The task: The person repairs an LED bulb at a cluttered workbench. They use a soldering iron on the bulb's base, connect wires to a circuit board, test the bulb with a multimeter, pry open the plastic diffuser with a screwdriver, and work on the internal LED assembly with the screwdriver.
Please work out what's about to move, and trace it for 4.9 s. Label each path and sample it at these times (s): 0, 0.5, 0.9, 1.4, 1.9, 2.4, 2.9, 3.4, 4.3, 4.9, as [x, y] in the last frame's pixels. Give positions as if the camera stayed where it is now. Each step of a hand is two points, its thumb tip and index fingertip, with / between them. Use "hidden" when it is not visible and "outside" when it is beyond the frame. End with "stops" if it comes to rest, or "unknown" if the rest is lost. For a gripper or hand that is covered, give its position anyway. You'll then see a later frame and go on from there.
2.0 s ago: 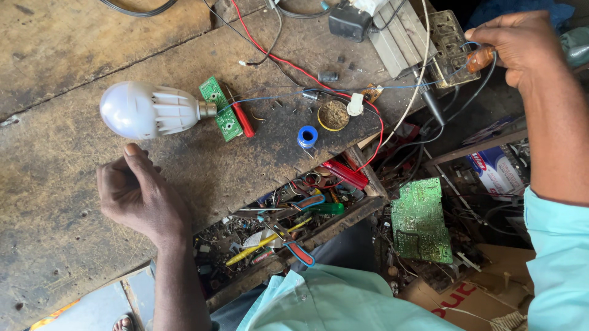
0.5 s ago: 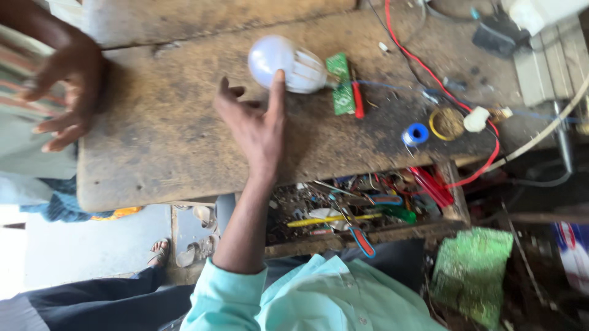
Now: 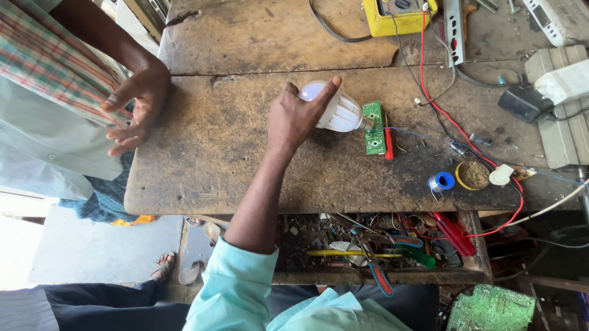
white LED bulb: [333, 108] [339, 109] [360, 121] [360, 134] [363, 151] [365, 154] [361, 160] [361, 165] stops
left hand: [337, 85]/[294, 93] [335, 100]/[322, 84] [351, 128]/[360, 86] [341, 160]/[369, 98] [327, 174]/[367, 118] [331, 177]/[378, 110] [339, 187]/[381, 131] [336, 190]/[379, 143] [340, 190]/[388, 147] [338, 193]/[388, 149]

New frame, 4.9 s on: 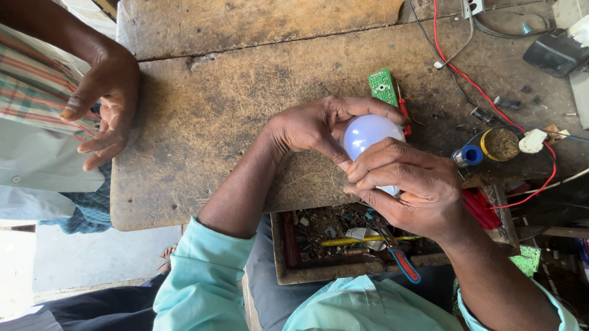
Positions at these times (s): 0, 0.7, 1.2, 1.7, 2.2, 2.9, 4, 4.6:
red-handled screwdriver: [404, 112] [404, 112] [404, 112] [404, 112] [404, 112] [404, 112] [430, 92] [504, 190]
right hand: [348, 190]/[365, 184] [370, 183]/[397, 163] [371, 182]/[406, 162] [365, 182]/[396, 164] [361, 177]/[394, 162] [430, 134]/[440, 131] [431, 100]/[447, 101] [492, 182]/[520, 176]

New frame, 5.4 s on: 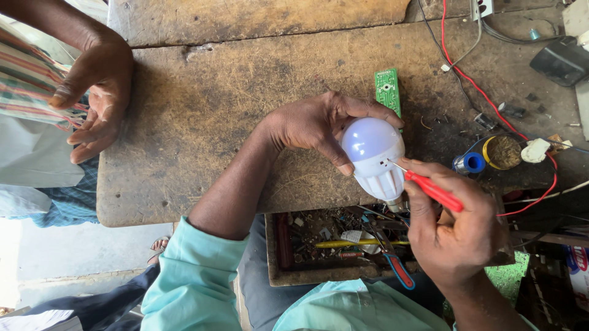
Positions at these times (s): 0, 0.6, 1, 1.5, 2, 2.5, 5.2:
white LED bulb: [375, 159] [376, 159] [377, 161] [376, 161] [362, 163] [348, 159] [370, 160]
red-handled screwdriver: [427, 186] [422, 187] [465, 191] [444, 199] [524, 229] outside hidden
left hand: [346, 181]/[400, 127] [345, 183]/[399, 127] [344, 181]/[400, 127] [343, 183]/[400, 128] [327, 181]/[379, 132] [314, 176]/[360, 128] [337, 179]/[389, 128]
right hand: [411, 182]/[444, 174] [410, 181]/[434, 173] [449, 183]/[486, 178] [427, 194]/[462, 186] [519, 223]/[558, 214] outside unknown

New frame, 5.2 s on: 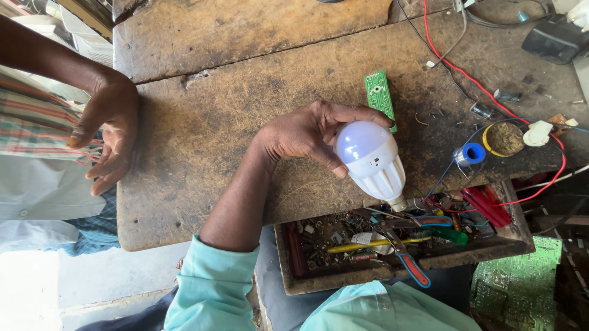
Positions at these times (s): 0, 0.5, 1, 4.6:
white LED bulb: [372, 161] [372, 161] [360, 163] [362, 133]
left hand: [341, 184]/[386, 128] [343, 184]/[387, 127] [325, 183]/[367, 130] [332, 154]/[367, 86]

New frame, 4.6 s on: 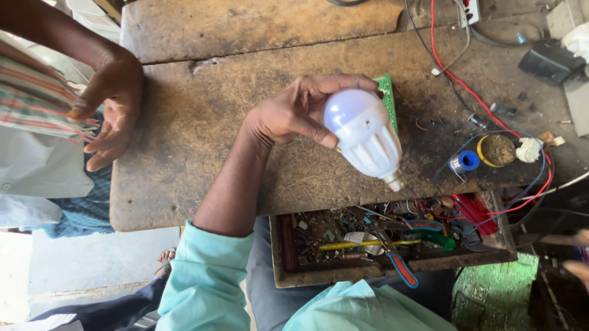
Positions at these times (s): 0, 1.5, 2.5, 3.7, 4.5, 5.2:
white LED bulb: [364, 134] [341, 82] [347, 97] [342, 102] [351, 103] [352, 110]
red-handled screwdriver: hidden [366, 137] [413, 110] [392, 103] [419, 98] [417, 114]
left hand: [333, 152]/[372, 90] [305, 46]/[341, 42] [334, 67]/[341, 59] [346, 67]/[337, 66] [355, 70]/[357, 66] [369, 84]/[367, 70]
right hand: [518, 227]/[542, 212] [340, 131]/[367, 92] [390, 108]/[412, 96] [368, 99]/[386, 92] [391, 104]/[401, 92] [398, 116]/[390, 107]

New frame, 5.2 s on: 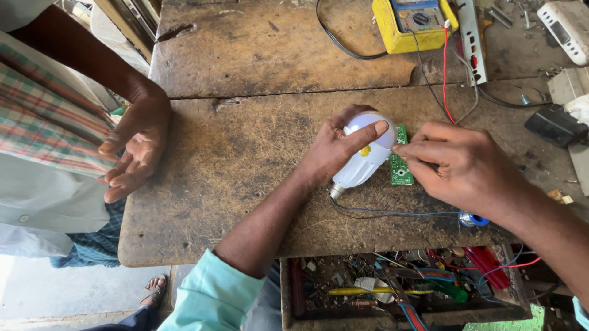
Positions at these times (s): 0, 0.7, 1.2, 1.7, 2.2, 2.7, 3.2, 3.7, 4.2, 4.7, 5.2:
white LED bulb: [364, 152] [362, 152] [360, 149] [361, 147] [359, 150] [358, 158] [354, 161] [352, 159] stops
red-handled screwdriver: [428, 161] [423, 160] [442, 164] [462, 170] [406, 187] [395, 191] [388, 200] [422, 183] [429, 171] [415, 185] [413, 190]
left hand: [382, 130]/[378, 115] [383, 130]/[377, 119] [375, 123]/[368, 114] [365, 136]/[378, 105] [349, 126]/[377, 109] [342, 117]/[378, 120] [343, 130]/[383, 123] [338, 118]/[384, 119] [343, 113]/[384, 109] [336, 112]/[383, 111] [338, 110]/[381, 112]
right hand: [409, 161]/[402, 153] [404, 157]/[397, 150] [393, 162]/[388, 146] [443, 160]/[448, 145] [389, 176]/[399, 158] [370, 190]/[377, 172] [366, 191]/[362, 177] [389, 173]/[422, 153] [400, 173]/[432, 147] [404, 170]/[417, 154] [396, 175]/[407, 158]

